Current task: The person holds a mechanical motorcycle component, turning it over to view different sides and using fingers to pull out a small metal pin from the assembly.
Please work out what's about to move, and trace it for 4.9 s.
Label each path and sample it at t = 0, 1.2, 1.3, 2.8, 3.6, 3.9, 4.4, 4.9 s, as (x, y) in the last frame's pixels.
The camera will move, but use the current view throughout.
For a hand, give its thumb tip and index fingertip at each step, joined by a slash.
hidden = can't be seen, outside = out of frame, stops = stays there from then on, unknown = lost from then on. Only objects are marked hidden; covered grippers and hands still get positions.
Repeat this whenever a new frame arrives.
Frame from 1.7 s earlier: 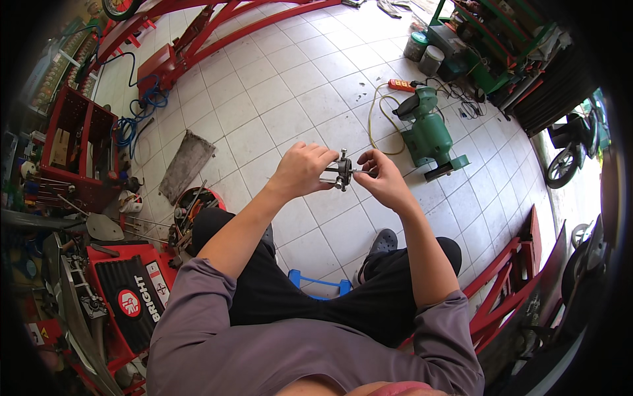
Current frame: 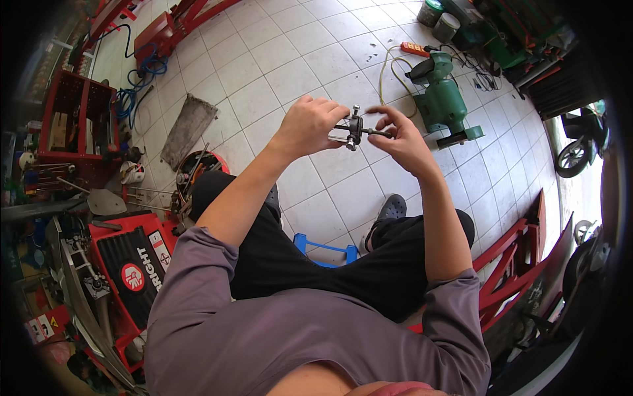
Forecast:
right hand: (369, 127)/(370, 127) (371, 119)/(372, 134) (369, 122)/(371, 134) (375, 123)/(379, 99) (382, 123)/(387, 89) (381, 121)/(384, 99) (375, 122)/(377, 103) (375, 129)/(384, 91)

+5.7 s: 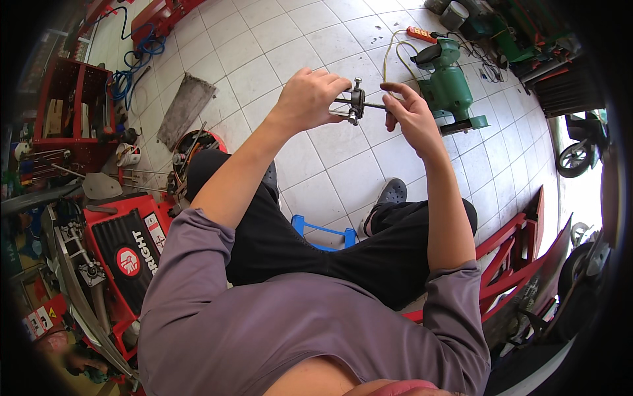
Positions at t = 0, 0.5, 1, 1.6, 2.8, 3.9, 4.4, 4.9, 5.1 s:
metal motorcycle assembly with ring, bolts, shaft and sprocket: (352, 102) (351, 100) (351, 97) (350, 98) (349, 97) (346, 99) (345, 98) (310, 77) (321, 72)
small metal nut: (388, 107) (387, 104) (387, 102) (390, 104) (389, 101) (390, 99) (395, 89) (376, 114) (356, 139)
left hand: (336, 116)/(348, 88) (336, 114)/(346, 86) (335, 113)/(345, 85) (340, 113)/(345, 86) (336, 111)/(344, 84) (339, 119)/(339, 90) (345, 119)/(343, 91) (281, 46)/(305, 59) (286, 34)/(308, 50)
right hand: (382, 106)/(385, 85) (380, 105)/(389, 77) (386, 99)/(390, 78) (386, 104)/(390, 81) (390, 95)/(392, 76) (383, 102)/(386, 98) (394, 94)/(392, 88) (372, 115)/(371, 114) (350, 143)/(353, 139)

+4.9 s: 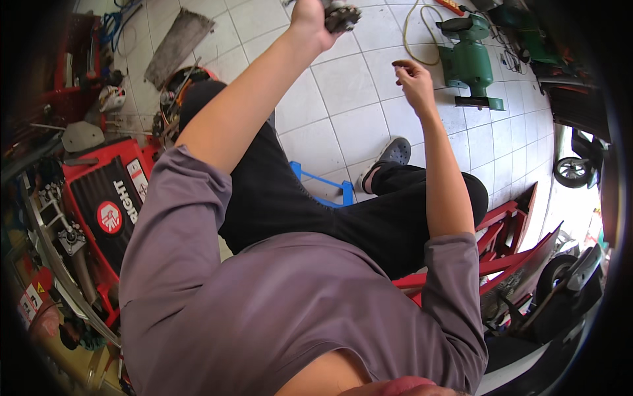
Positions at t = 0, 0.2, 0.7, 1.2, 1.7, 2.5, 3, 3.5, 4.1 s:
metal motorcycle assembly with ring, bolts, shaft and sprocket: (337, 15) (354, 11) (331, 12) (329, 1) (354, 30) (374, 45) (382, 58) (377, 56) (373, 56)
small metal nut: (399, 68) (369, 91) hidden hidden hidden hidden hidden hidden hidden
left hand: outside outside outside outside (378, 39)/(371, 37) (391, 65)/(382, 58) (384, 66)/(382, 52) (389, 73)/(386, 67) (379, 73)/(374, 67)
right hand: (395, 69)/(393, 67) (361, 93)/(365, 89) (344, 98)/(347, 92) (361, 60)/(371, 54) (431, 36)/(401, 65) (422, 42)/(408, 69) (415, 44)/(404, 75) (416, 41)/(401, 65) (405, 41)/(384, 62)

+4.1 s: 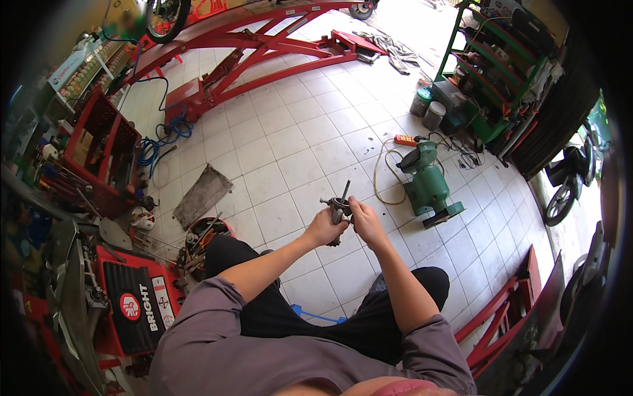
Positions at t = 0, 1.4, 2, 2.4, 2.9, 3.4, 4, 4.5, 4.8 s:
metal motorcycle assembly with ring, bolts, shaft and sprocket: (338, 211) (358, 212) (359, 211) (362, 214) (362, 211) (363, 209) (363, 209) (334, 221) (348, 211)
left hand: (345, 222)/(342, 219) (342, 217)/(342, 209) (344, 215)/(340, 208) (344, 219)/(339, 218) (346, 217)/(342, 214) (344, 212)/(343, 214) (282, 183)/(330, 187) (276, 183)/(326, 185) (328, 200)/(333, 198)
right hand: (353, 195)/(346, 214) (366, 196)/(361, 207) (365, 195)/(361, 206) (368, 194)/(364, 209) (367, 191)/(362, 206) (368, 191)/(363, 205) (368, 191)/(364, 204) (341, 208)/(338, 220) (358, 198)/(351, 210)

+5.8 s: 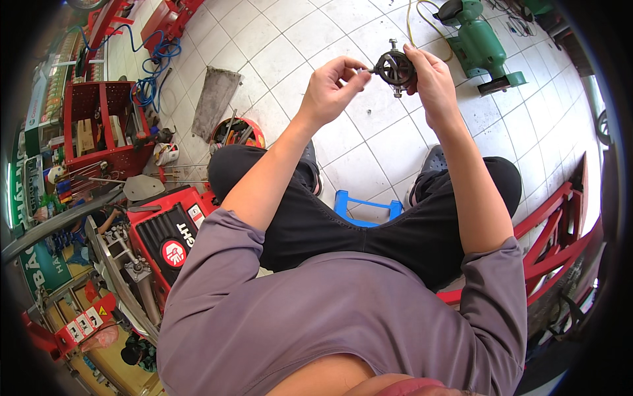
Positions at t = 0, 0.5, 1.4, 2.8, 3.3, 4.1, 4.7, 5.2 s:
left hand: (366, 76)/(365, 73) (358, 67)/(365, 75) (362, 73)/(361, 77) (353, 69)/(355, 75) (354, 59)/(364, 78) (355, 65)/(363, 78) (343, 56)/(363, 73) (356, 70)/(358, 74)

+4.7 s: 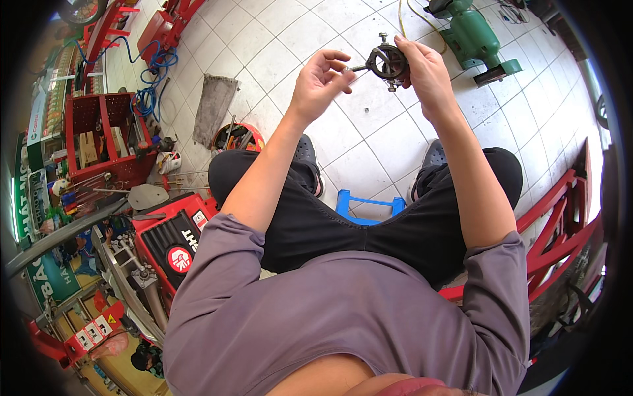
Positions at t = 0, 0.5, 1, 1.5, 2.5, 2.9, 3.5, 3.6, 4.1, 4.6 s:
left hand: (330, 55)/(353, 71) (345, 68)/(349, 72) (346, 63)/(352, 72) (353, 70)/(352, 70) (364, 83)/(349, 50) (363, 82)/(352, 53) (362, 85)/(356, 59) (359, 79)/(352, 55) (357, 81)/(349, 53) (354, 76)/(349, 58)

